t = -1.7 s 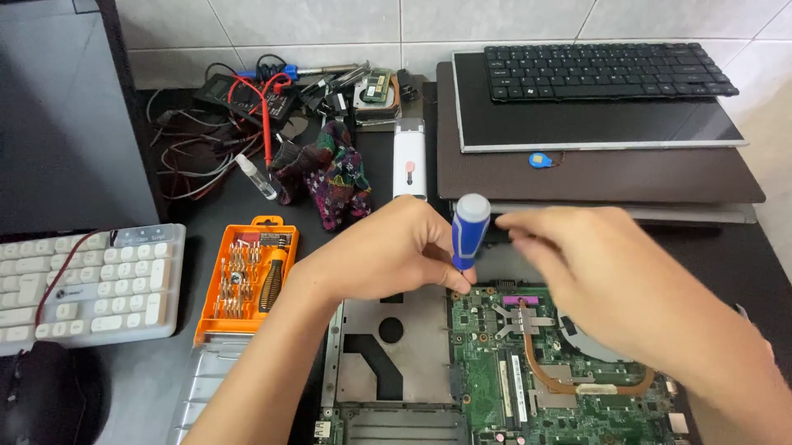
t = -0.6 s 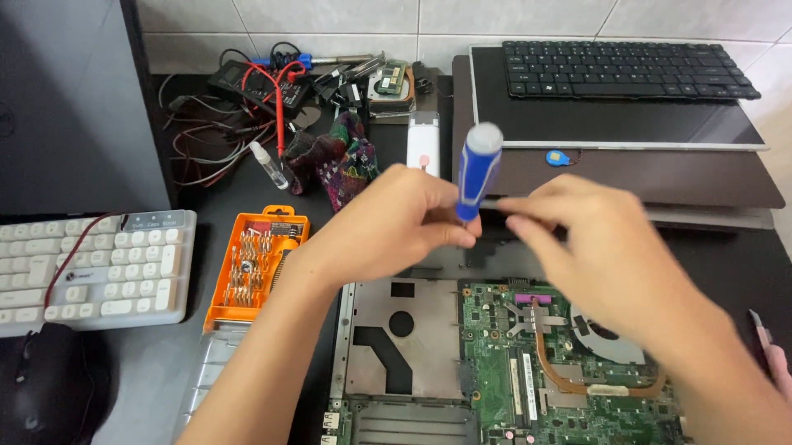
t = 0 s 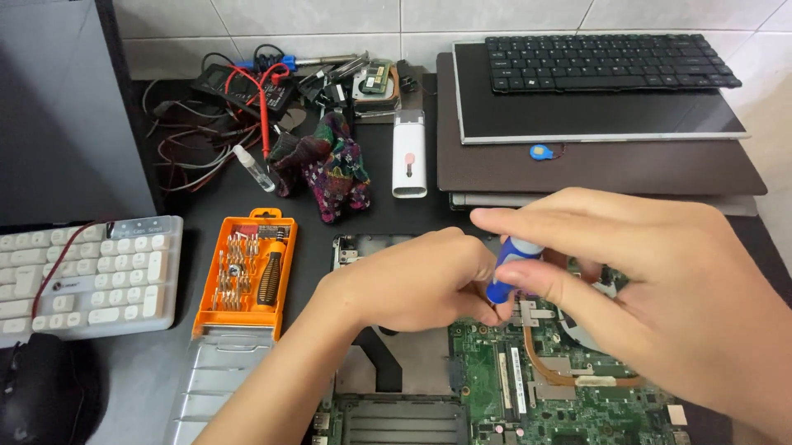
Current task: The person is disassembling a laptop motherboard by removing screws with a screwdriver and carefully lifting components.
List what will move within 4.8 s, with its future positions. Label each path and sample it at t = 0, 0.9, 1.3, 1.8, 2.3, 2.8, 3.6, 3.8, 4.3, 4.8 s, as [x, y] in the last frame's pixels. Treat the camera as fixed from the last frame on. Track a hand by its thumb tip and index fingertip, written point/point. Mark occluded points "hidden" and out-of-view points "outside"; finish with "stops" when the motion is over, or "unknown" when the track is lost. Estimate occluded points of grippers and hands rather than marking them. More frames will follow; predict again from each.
blue screwdriver with grey cap: [510, 271] [514, 277] [513, 277] [514, 297] [507, 309] [506, 301] [518, 306] [512, 303] [507, 296] [518, 295]
left hand: [491, 319]/[492, 322] [492, 321]/[490, 326] [493, 326]/[495, 331] [500, 334]/[506, 342] [493, 336]/[474, 323] [497, 352]/[488, 323] [495, 336]/[495, 339] [501, 336]/[475, 318] [509, 360]/[486, 326] [514, 352]/[500, 336]
right hand: [518, 272]/[481, 222] [506, 291]/[490, 243] [505, 292]/[489, 244] [491, 318]/[490, 294] [518, 333]/[466, 266] [519, 295]/[475, 266] [506, 336]/[470, 256] [504, 330]/[470, 260] [507, 315]/[469, 261] [509, 318]/[467, 254]

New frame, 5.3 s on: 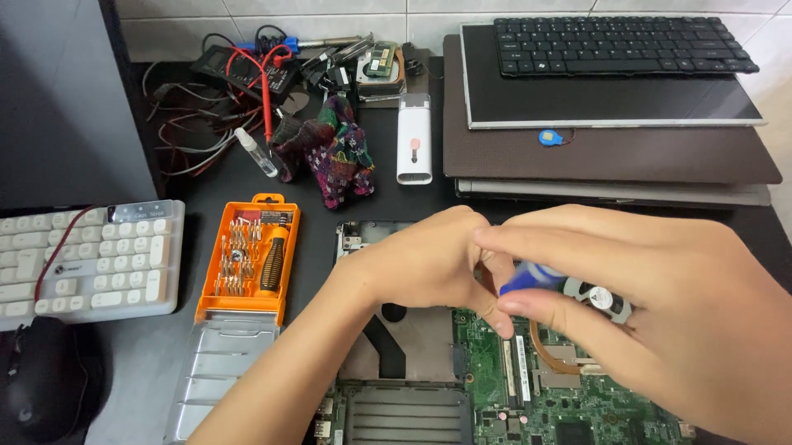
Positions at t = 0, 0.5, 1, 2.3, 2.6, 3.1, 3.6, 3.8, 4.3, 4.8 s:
blue screwdriver with grey cap: [526, 278] [539, 242] [484, 116] [503, 133] [509, 139] [657, 221] [528, 361] [516, 364] [507, 360] [504, 379]
left hand: [514, 338]/[511, 323] [512, 324]/[509, 305] [455, 203]/[442, 198] [479, 202]/[472, 192] [483, 203]/[478, 194] [594, 311]/[596, 310] [516, 391]/[531, 389] [508, 392]/[519, 395] [495, 380]/[504, 392] [498, 394]/[493, 414]
right hand: [521, 298]/[480, 250] [538, 247]/[510, 172] [510, 308]/[566, 323] [491, 258]/[490, 267] [486, 237]/[489, 256] [634, 219]/[603, 118] [547, 392]/[515, 322] [512, 396]/[505, 348] [493, 394]/[541, 382] [505, 400]/[506, 400]

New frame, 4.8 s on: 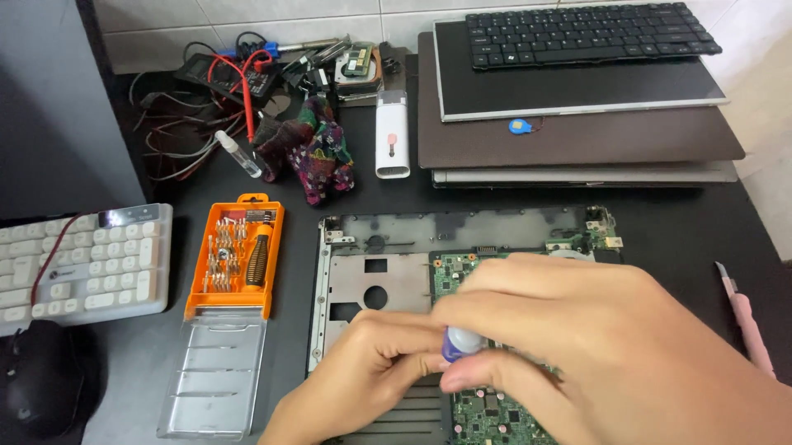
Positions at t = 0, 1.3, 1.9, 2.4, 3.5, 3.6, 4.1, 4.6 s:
blue screwdriver with grey cap: [460, 342] [458, 360] [458, 356] [457, 352] [465, 349] [465, 346] [430, 305] [379, 290]
left hand: [457, 357]/[457, 378] [460, 363]/[464, 376] [458, 349]/[452, 370] [466, 359]/[475, 349] [472, 362]/[458, 360] [471, 357]/[469, 351] [462, 347]/[446, 349] [437, 324]/[429, 326]
right hand: [456, 357]/[459, 358] [485, 425]/[425, 345] [467, 375]/[407, 325] [460, 368]/[393, 311] [477, 386]/[416, 307] [478, 377]/[418, 305] [494, 256]/[456, 226] [438, 359]/[451, 339]

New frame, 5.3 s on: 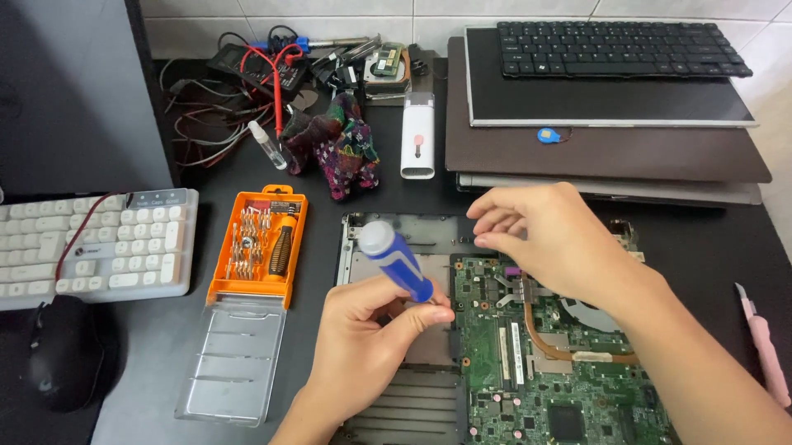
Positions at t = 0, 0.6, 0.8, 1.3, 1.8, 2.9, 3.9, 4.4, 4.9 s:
blue screwdriver with grey cap: [400, 266] [507, 367] outside outside outside outside outside outside outside
left hand: [450, 306]/[444, 313] [479, 379]/[490, 375] outside/[529, 440] outside outside outside outside outside outside
right hand: [477, 242]/[469, 223] [551, 345]/[518, 249] outside/[480, 378] outside outside outside outside/[467, 437] outside outside

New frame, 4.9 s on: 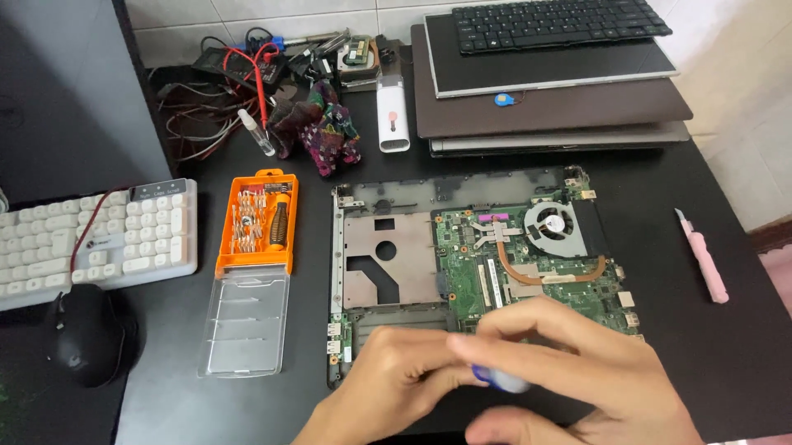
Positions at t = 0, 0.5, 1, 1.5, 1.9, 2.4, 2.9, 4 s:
blue screwdriver with grey cap: [494, 375] [493, 362] [485, 359] [476, 352] [463, 339] [445, 338] [366, 317] [534, 301]
left hand: [484, 373]/[489, 371] [486, 372]/[493, 375] [480, 370]/[495, 377] [490, 379]/[482, 375] [489, 368]/[465, 376] [485, 369]/[464, 368] [432, 348]/[420, 353] [550, 336]/[555, 335]
right hand: [479, 421]/[449, 323] [476, 420]/[473, 287] [507, 369]/[449, 313] [520, 349]/[506, 309] [466, 376]/[474, 369] [469, 370]/[471, 369] [463, 205]/[460, 210] [630, 311]/[557, 213]

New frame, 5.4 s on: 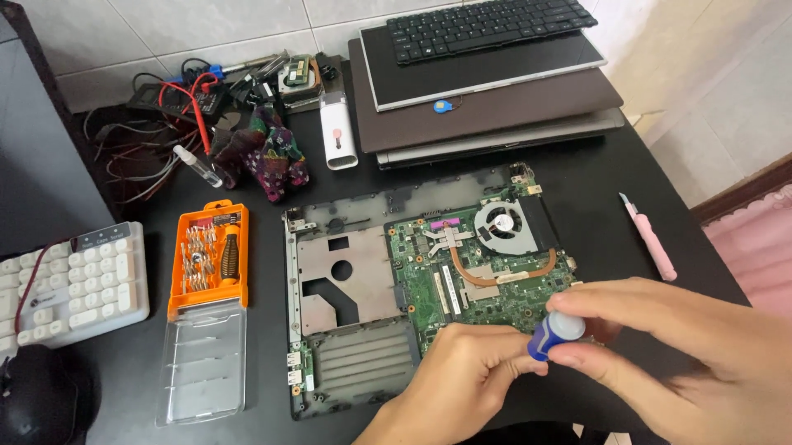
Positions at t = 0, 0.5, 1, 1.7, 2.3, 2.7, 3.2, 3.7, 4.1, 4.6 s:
blue screwdriver with grey cap: [552, 336] [550, 339] [548, 358] [556, 353] [548, 349] [547, 356] [590, 357] [571, 344] [567, 349] [564, 342]
left hand: [539, 356]/[545, 372] [535, 355]/[545, 371] [547, 365]/[546, 373] [563, 377]/[558, 361] [574, 380]/[529, 368] [563, 364]/[534, 365] [565, 367]/[558, 365] [552, 359]/[570, 353] [568, 376]/[554, 363] [556, 365]/[552, 359]
right hand: [568, 351]/[553, 298] [561, 358]/[552, 300] [572, 369]/[536, 340] [573, 367]/[534, 323] [568, 362]/[543, 308] [549, 389]/[537, 336] [574, 394]/[545, 295] [580, 357]/[544, 310] [575, 370]/[557, 314] [588, 322]/[556, 299]

